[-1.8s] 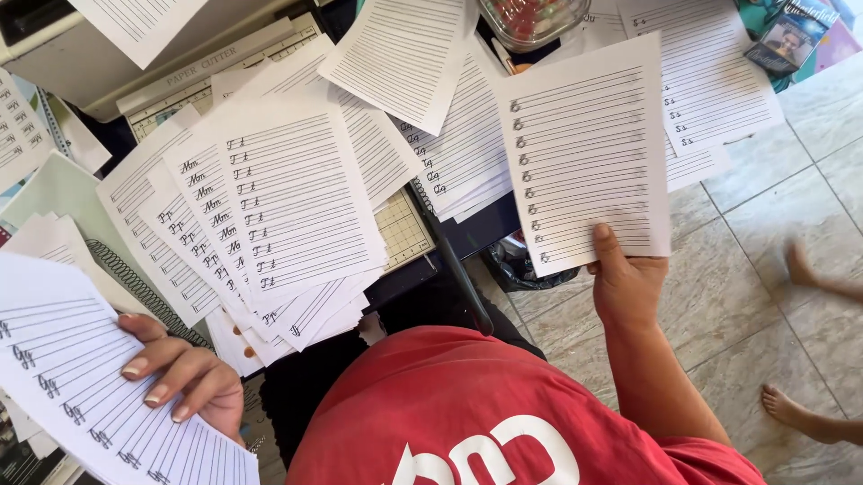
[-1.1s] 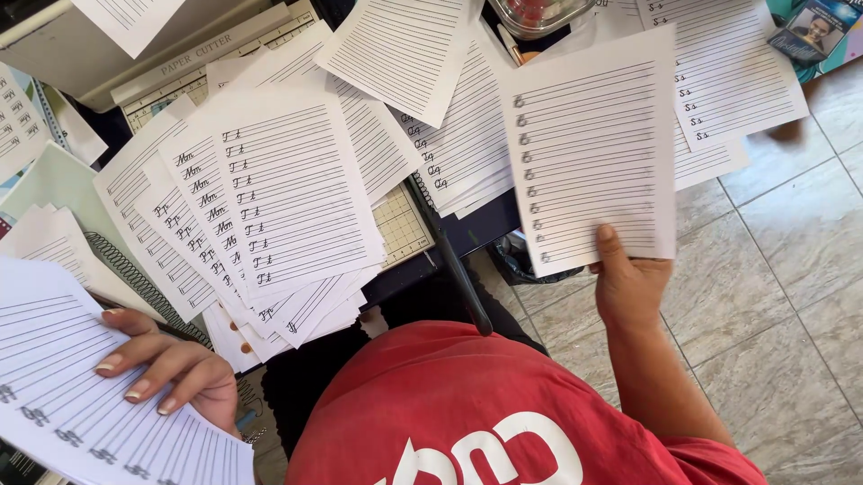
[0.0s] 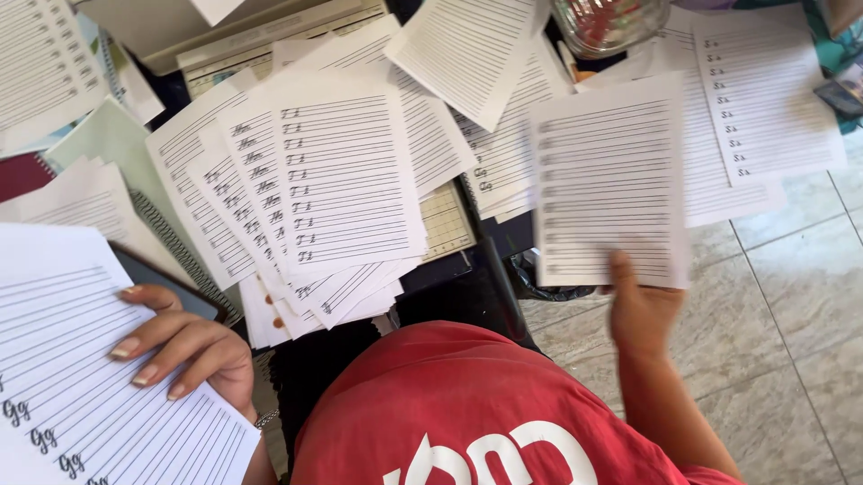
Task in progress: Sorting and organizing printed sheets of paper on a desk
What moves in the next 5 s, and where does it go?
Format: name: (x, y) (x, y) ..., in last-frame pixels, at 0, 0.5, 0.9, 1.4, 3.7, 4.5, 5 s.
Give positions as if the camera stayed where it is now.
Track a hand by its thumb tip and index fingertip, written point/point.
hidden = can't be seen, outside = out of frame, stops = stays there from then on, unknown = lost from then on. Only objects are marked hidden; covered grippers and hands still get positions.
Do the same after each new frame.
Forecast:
stack of Gg practice sheets: (94, 370) (107, 367) (118, 356) (118, 354) (202, 293) (90, 370) (79, 380)
Rr practice sheet: (610, 182) (837, 178) (826, 173) (810, 162) (630, 153) (530, 152) (391, 165)
left hand: (127, 322)/(126, 297) (107, 330)/(107, 299) (126, 319)/(126, 288) (124, 318)/(121, 292) (143, 334)/(177, 292) (112, 386)/(74, 343) (94, 366)/(58, 349)
right hand: (623, 248)/(635, 238) (842, 249)/outside (818, 247)/outside (778, 239)/(835, 225) (684, 199)/(672, 223) (581, 219)/(586, 187) (447, 212)/(440, 224)

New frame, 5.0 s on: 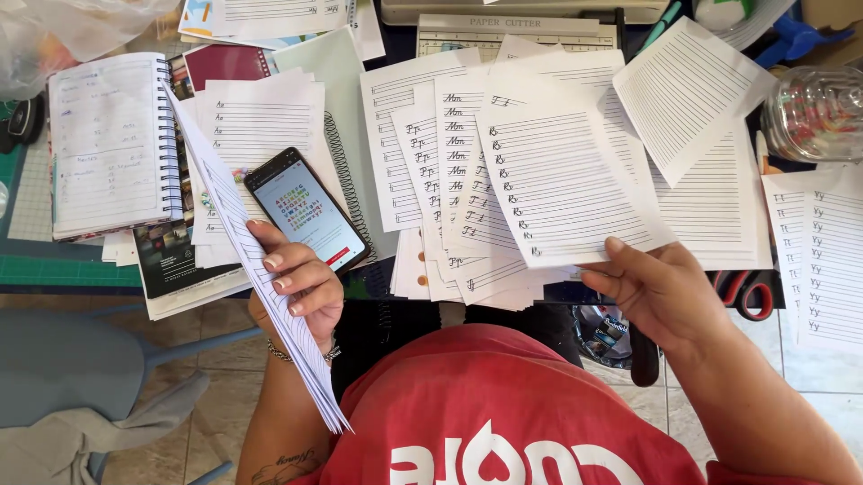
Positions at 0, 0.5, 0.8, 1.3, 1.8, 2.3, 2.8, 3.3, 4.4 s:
stack of Gg practice sheets: (254, 263) (255, 257) (235, 263) (262, 276) (278, 273) (285, 276) (264, 285) (290, 262) (257, 295)
Rr practice sheet: (566, 182) (566, 163) (585, 236) stops
Qq practice sheet: (704, 209) (704, 209) (704, 209) (704, 209) (718, 208) (859, 197) (578, 130) (556, 187) (556, 187)
Ww practice sheet: hidden hidden hidden hidden hidden outside outside outside (590, 129)
left hand: (265, 256)/(252, 229) (267, 261)/(253, 224) (252, 249)/(249, 229) (274, 255)/(279, 232) (291, 251)/(299, 230) (295, 245)/(302, 225) (279, 268)/(279, 242) (304, 241)/(311, 221) (277, 274)/(276, 250)
right hand: (612, 244)/(595, 252) (612, 240)/(599, 256) (696, 287)/(679, 269) (690, 263)/(680, 223) (709, 249)/(705, 246) outside (611, 213)/(601, 195) (691, 262)/(673, 225) (631, 173)/(616, 159)

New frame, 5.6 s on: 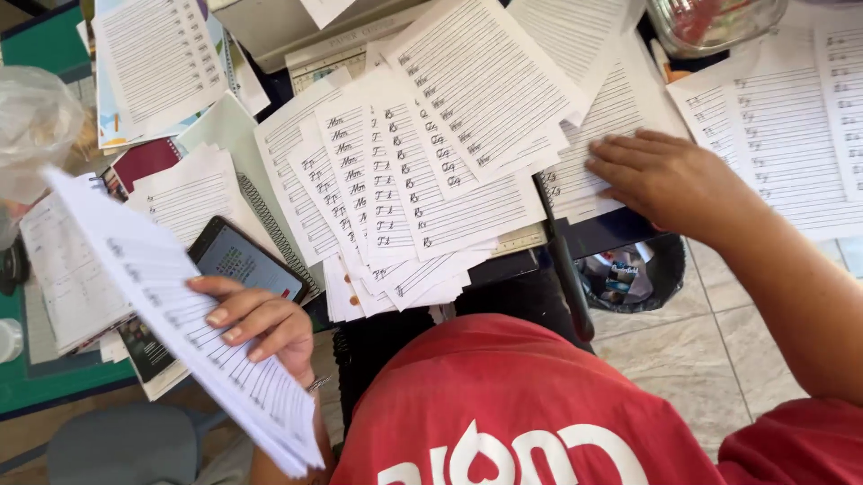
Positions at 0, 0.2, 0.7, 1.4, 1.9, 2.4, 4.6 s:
stack of Gg practice sheets: (189, 321) (177, 339) (167, 340) (159, 357) (173, 353) (186, 346) (119, 378)
Zz practice sheet: (600, 124) (600, 124) (623, 135) (493, 41) (480, 89) stops
lined cursive practice sheet: hidden hidden hidden (588, 158) (588, 158) (588, 158) (499, 106)
left hand: (204, 309)/(195, 284) (192, 312)/(180, 296) (190, 320)/(178, 301) (186, 340)/(167, 321) (187, 324)/(169, 307) (195, 314)/(181, 301) (154, 388)/(115, 352)
right hand: (604, 197)/(584, 163) (628, 190)/(588, 174) (673, 178)/(655, 180) (557, 80)/(533, 94) (603, 177)/(595, 144) (639, 199)/(603, 183) (607, 183)/(586, 167)

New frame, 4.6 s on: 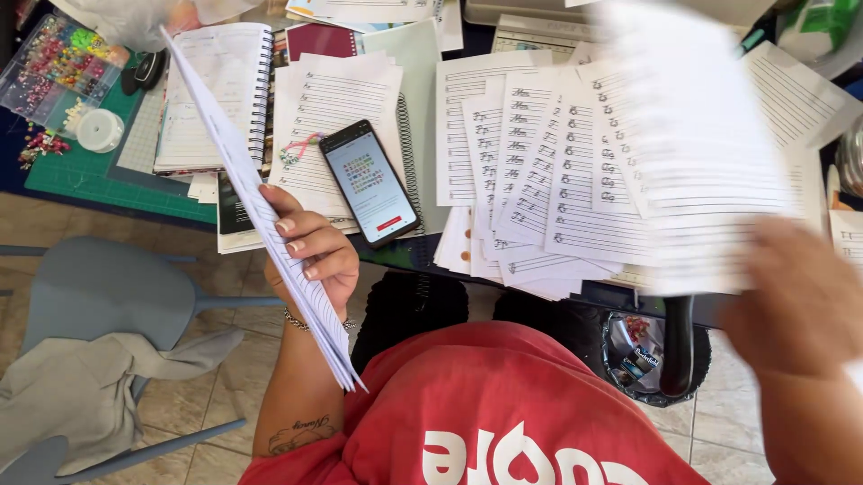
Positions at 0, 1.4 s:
stack of Gg practice sheets: (259, 216) (301, 235)
lined cursive practice sheet: (694, 148) (535, 212)
left hand: (281, 241)/(266, 191) (311, 210)/(306, 177)
right hand: (768, 261)/(754, 238) (760, 302)/(784, 252)

